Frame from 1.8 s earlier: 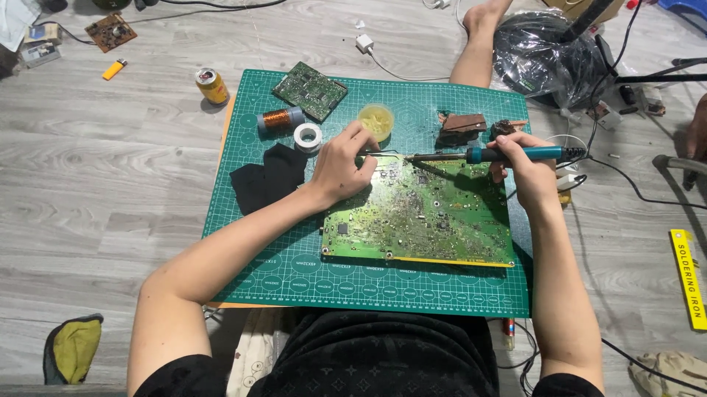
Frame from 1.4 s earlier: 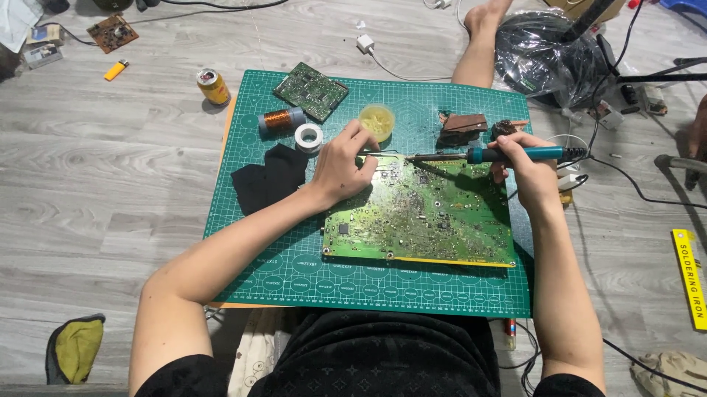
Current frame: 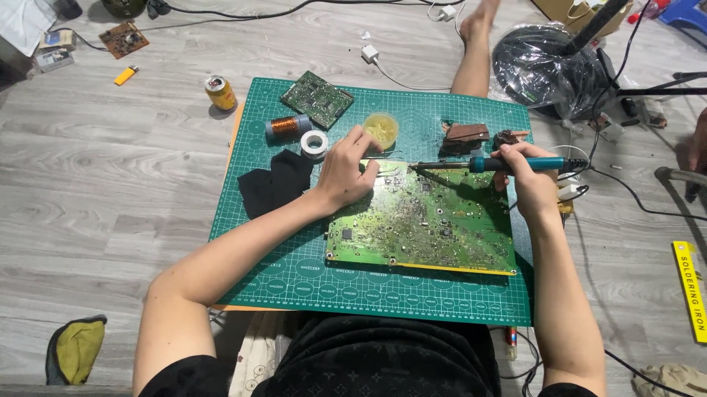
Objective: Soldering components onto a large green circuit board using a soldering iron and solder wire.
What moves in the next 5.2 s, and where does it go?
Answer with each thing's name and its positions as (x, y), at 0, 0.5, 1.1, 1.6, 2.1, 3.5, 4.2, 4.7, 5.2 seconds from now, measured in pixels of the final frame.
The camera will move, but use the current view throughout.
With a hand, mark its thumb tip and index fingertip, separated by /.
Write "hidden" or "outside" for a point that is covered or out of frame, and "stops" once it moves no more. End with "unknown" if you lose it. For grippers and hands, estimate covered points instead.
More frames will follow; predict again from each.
teal soldering iron: (495, 164) (545, 145) (498, 114) (499, 99) (528, 84) (552, 94) (560, 83) (553, 71) (567, 71)
metal tweezers: (380, 159) (370, 166) (372, 174) (374, 180) stops
left hand: (369, 162)/(379, 154) (369, 168)/(374, 161) (432, 184)/(443, 186) (505, 121)/(506, 126) (542, 103)/(534, 110) (191, 329)/(184, 329) unknown
right hand: (505, 145)/(495, 155) (580, 128)/(550, 136) (537, 135)/(525, 133) (532, 134)/(516, 129) (530, 142)/(517, 145) (550, 106)/(555, 112) (554, 92)/(561, 96) (550, 84)/(560, 92) (561, 86)/(575, 94)

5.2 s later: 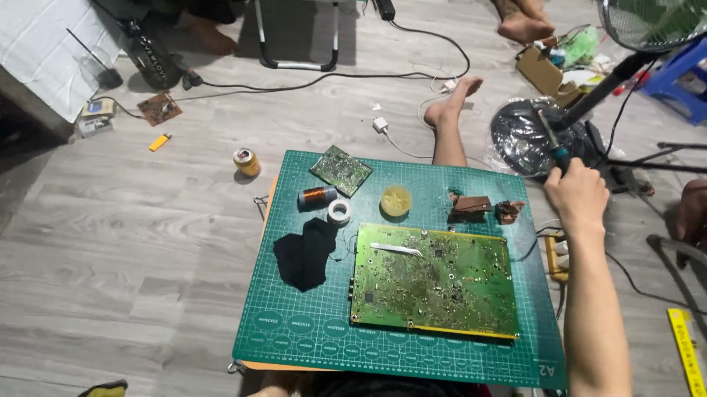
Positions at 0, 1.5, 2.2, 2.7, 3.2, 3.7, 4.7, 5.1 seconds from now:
teal soldering iron: (562, 159) (525, 170) (516, 163) (516, 162) (521, 157) (542, 185) (524, 219) (527, 221)
left hand: outside (262, 245)/(261, 221) (269, 232)/(263, 220) (264, 233)/(259, 229) (266, 221)/(252, 212) (376, 219)/(384, 212) (379, 210)/(390, 217) (376, 213)/(385, 217)
right hand: (558, 172)/(571, 177) (518, 180)/(520, 182) (510, 174)/(510, 176) (512, 170)/(512, 177) (514, 167)/(517, 171) (542, 193)/(550, 183) (540, 224)/(537, 208) (535, 219)/(543, 219)

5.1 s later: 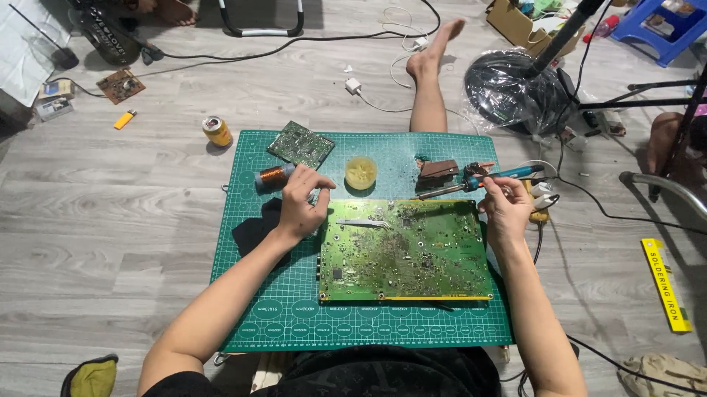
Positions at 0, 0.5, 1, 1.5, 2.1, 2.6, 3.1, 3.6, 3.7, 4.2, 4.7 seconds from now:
teal soldering iron: (482, 182) (486, 183) (474, 196) (468, 195) stops
left hand: (324, 186)/(334, 190) (325, 186)/(334, 191) (324, 190)/(334, 195) (353, 221)/(350, 220) (356, 218)/(352, 219) stops
right hand: (489, 179)/(497, 178) (501, 179)/(499, 182) (490, 180)/(481, 187) (480, 183)/(470, 187) stops

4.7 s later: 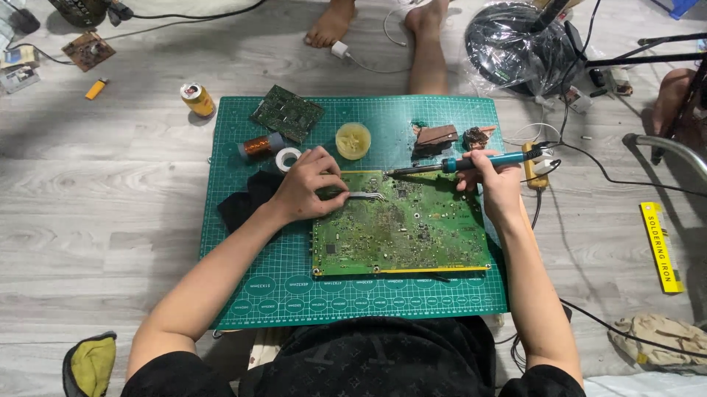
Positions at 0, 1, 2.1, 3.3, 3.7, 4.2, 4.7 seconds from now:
metal tweezers: (357, 194) (356, 195) (357, 195) (353, 196) (353, 195) (347, 203) (346, 207)
left hand: (347, 190)/(343, 191) (347, 191)/(342, 190) (346, 189)/(342, 190) (344, 192)/(342, 193) (342, 195)/(340, 190) (338, 203)/(332, 201) (338, 211)/(333, 206)

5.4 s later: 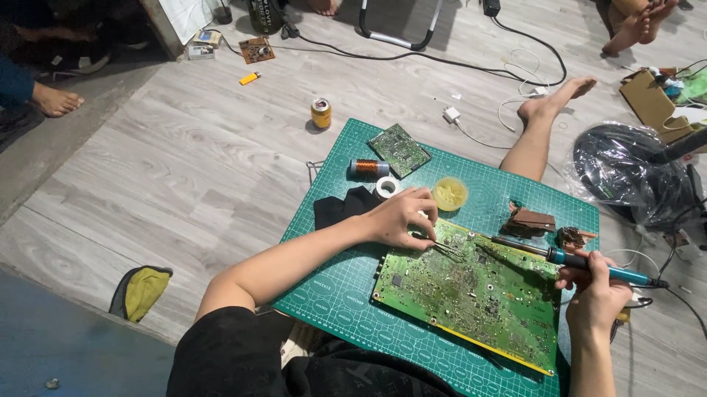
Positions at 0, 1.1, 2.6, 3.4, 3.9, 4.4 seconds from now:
metal tweezers: (439, 244) (437, 241) (437, 245) (439, 245) (449, 232) (450, 229)
left hand: (432, 244)/(429, 241) (429, 237)/(426, 236) (429, 243)/(426, 240) (434, 244)/(429, 239) (444, 229)/(437, 225) (446, 224)/(439, 222)

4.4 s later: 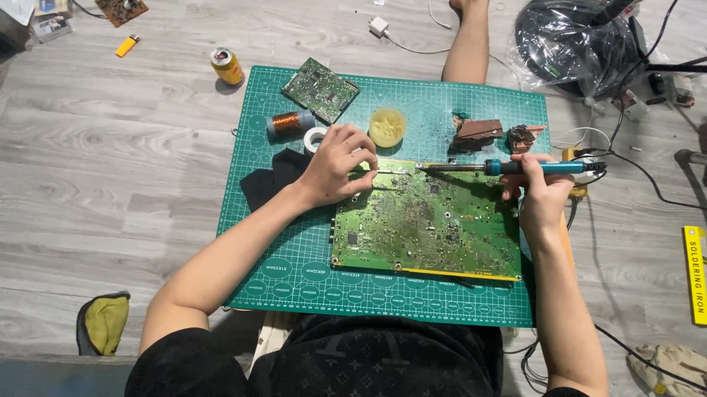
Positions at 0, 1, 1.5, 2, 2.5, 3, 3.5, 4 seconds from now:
left hand: (378, 168)/(371, 168) (378, 170)/(369, 168) (376, 172)/(369, 170) (372, 176)/(367, 171) (365, 181)/(359, 178) stops
right hand: (531, 154)/(516, 156) (529, 155)/(516, 156) (530, 154)/(516, 155) (521, 156)/(515, 156) (513, 158)/(505, 159) stops

